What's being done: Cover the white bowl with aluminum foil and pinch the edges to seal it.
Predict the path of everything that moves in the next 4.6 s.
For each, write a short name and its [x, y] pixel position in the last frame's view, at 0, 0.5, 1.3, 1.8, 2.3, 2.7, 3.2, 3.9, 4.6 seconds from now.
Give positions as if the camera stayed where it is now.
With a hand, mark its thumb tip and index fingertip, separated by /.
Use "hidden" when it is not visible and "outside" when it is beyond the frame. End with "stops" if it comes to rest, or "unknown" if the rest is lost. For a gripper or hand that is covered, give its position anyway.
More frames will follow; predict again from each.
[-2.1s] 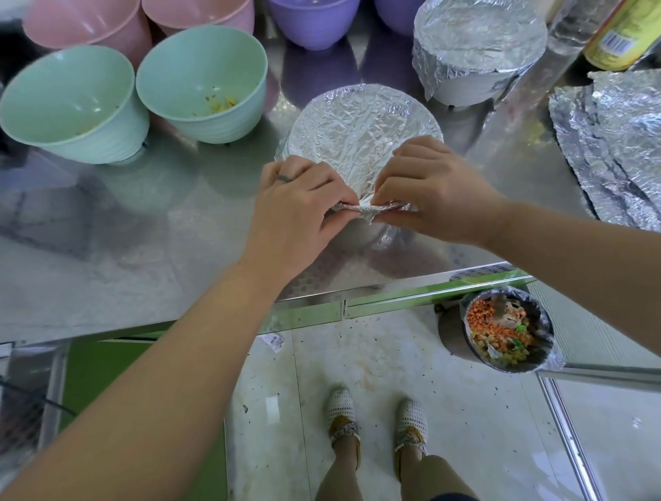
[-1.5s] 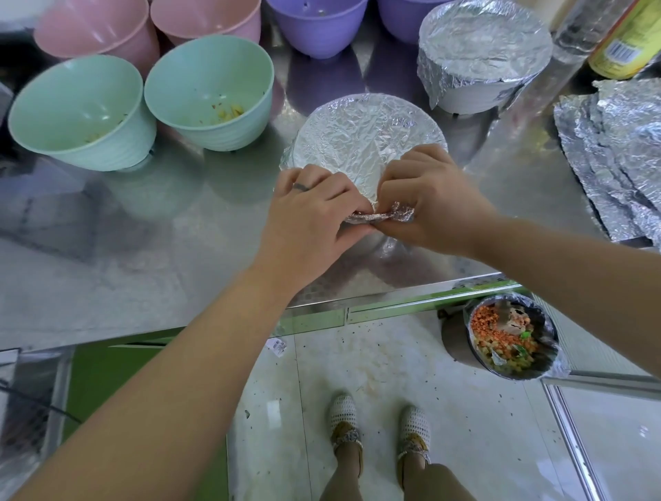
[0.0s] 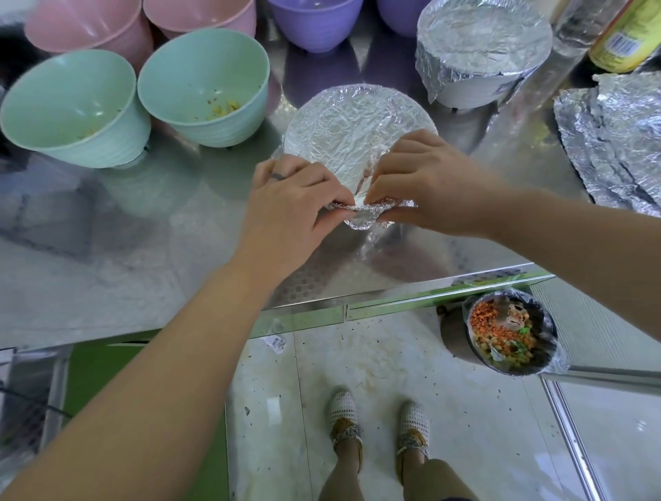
left hand: [355, 211]/[344, 206] [355, 211]/[346, 202] [354, 206]/[339, 202] [345, 212]/[326, 187] [361, 211]/[324, 145] [350, 236]/[319, 162] [331, 207]/[320, 164] [354, 211]/[344, 206] [353, 208]/[345, 206]
right hand: [375, 217]/[372, 201] [361, 209]/[358, 193] [356, 212]/[371, 206] [365, 212]/[370, 206] [358, 215]/[362, 208] [356, 214]/[357, 209] [353, 216]/[357, 212] [375, 205]/[379, 199] [351, 198]/[371, 189]

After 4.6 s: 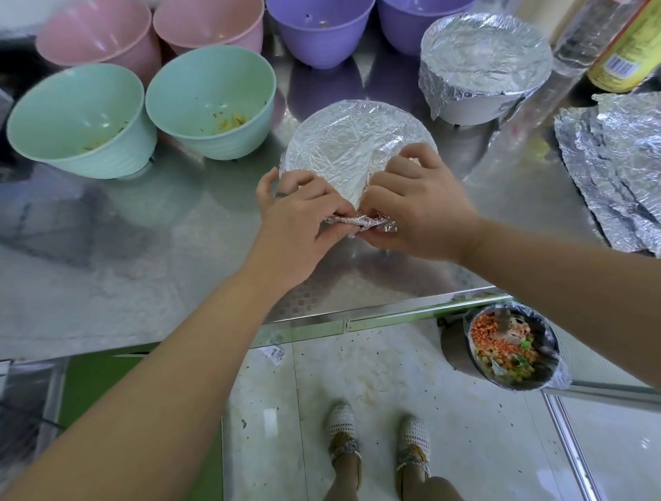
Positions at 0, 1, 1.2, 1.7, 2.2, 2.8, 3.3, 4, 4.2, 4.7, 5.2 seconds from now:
white bowl covered with aluminum foil: [360, 165] [362, 163] [355, 162] [357, 162] [352, 161] stops
left hand: [358, 223]/[350, 220] [366, 221]/[357, 219] [347, 220]/[343, 215] [355, 219]/[346, 218] [351, 225]/[336, 214] [353, 225]/[339, 214] [354, 227]/[338, 214] [351, 223]/[340, 216] [349, 222]/[340, 217] [343, 215]/[336, 208] [315, 231]/[314, 189]
right hand: [356, 212]/[375, 204] [359, 204]/[379, 196] [363, 232]/[381, 188] [372, 217]/[380, 207] [371, 208]/[377, 205] [366, 211]/[378, 208] [364, 214]/[378, 210] [352, 215]/[372, 211] [352, 212]/[372, 213] [353, 211]/[368, 214] [364, 226]/[358, 192]

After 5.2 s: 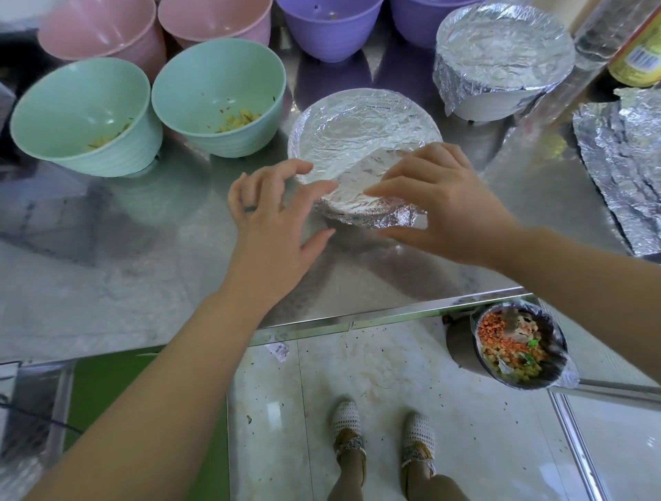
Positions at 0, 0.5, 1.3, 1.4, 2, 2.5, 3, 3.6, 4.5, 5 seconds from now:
left hand: [327, 231]/[326, 189] [349, 217]/[341, 205] [354, 230]/[339, 204] [365, 234]/[341, 204] [355, 217]/[331, 201] [358, 212]/[330, 200] [323, 211]/[308, 185] [339, 214]/[323, 195] [354, 216]/[327, 188] [361, 201]/[331, 181]
right hand: [377, 227]/[372, 192] [377, 209]/[372, 193] [362, 211]/[379, 203] [363, 213]/[379, 203] [358, 209]/[378, 205] [345, 207]/[372, 202] [363, 223]/[364, 197] [362, 209]/[361, 202] [357, 207]/[367, 209] [354, 209]/[361, 210]

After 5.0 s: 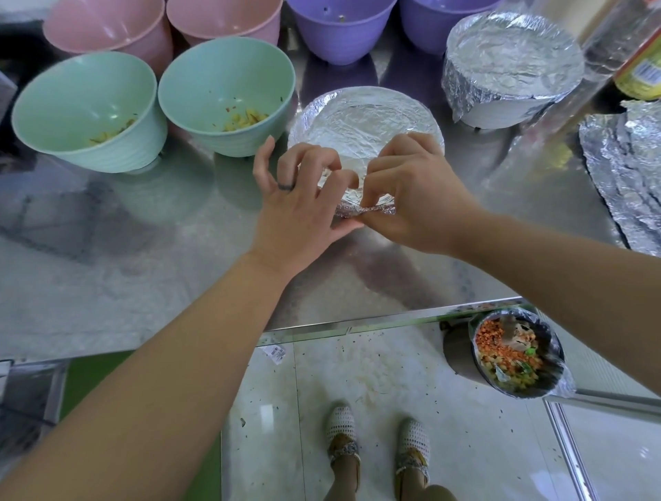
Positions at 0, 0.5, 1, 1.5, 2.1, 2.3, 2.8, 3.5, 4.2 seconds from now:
left hand: [368, 205]/[338, 184] [348, 226]/[336, 166] [362, 216]/[350, 211] [349, 216]/[335, 211] [351, 213]/[338, 209] [347, 213]/[339, 211] [338, 228]/[337, 200] [350, 214]/[340, 214] [347, 214]/[335, 213]
right hand: [361, 213]/[369, 213] [352, 215]/[365, 215] [396, 211]/[395, 205] [364, 215]/[381, 215] [357, 205]/[374, 210] [361, 205]/[375, 209] [377, 216]/[369, 203] [362, 210]/[377, 212] [382, 215]/[387, 211]

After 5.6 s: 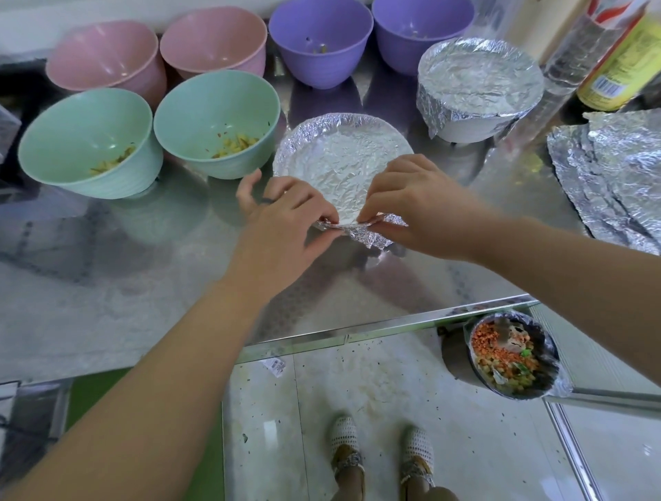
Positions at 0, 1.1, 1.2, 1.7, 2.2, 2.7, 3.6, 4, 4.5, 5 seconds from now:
left hand: [340, 227]/[326, 223] [355, 238]/[332, 222] [356, 235]/[332, 222] [349, 225]/[336, 223] [339, 227]/[329, 219] [331, 227]/[322, 219] [365, 247]/[351, 237] [353, 244]/[353, 238] [344, 231]/[328, 242] [337, 231]/[345, 237]
right hand: [367, 227]/[362, 223] [348, 224]/[366, 217] [347, 225]/[365, 218] [338, 227]/[364, 225] [341, 230]/[357, 226] [336, 235]/[350, 225] [359, 229]/[360, 222] [361, 229]/[359, 224] [355, 227]/[355, 222] [344, 222]/[348, 220]

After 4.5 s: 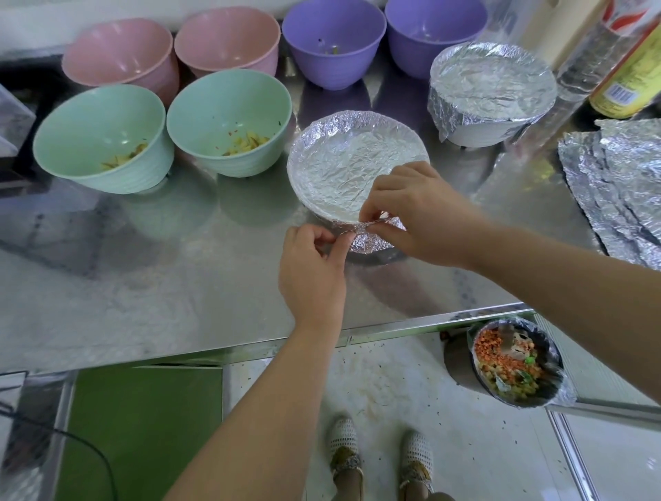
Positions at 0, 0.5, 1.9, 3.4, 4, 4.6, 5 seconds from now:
left hand: [352, 232]/[336, 243] [346, 232]/[353, 238] [327, 202]/[334, 216] [348, 223]/[327, 220] [345, 220]/[328, 204] [345, 218]/[329, 206] [318, 212]/[304, 185]
right hand: [364, 228]/[364, 223] [353, 223]/[357, 221] [343, 218]/[350, 219] [360, 218]/[361, 213] [354, 210]/[362, 210] [345, 209]/[355, 210] [374, 214]/[370, 194]

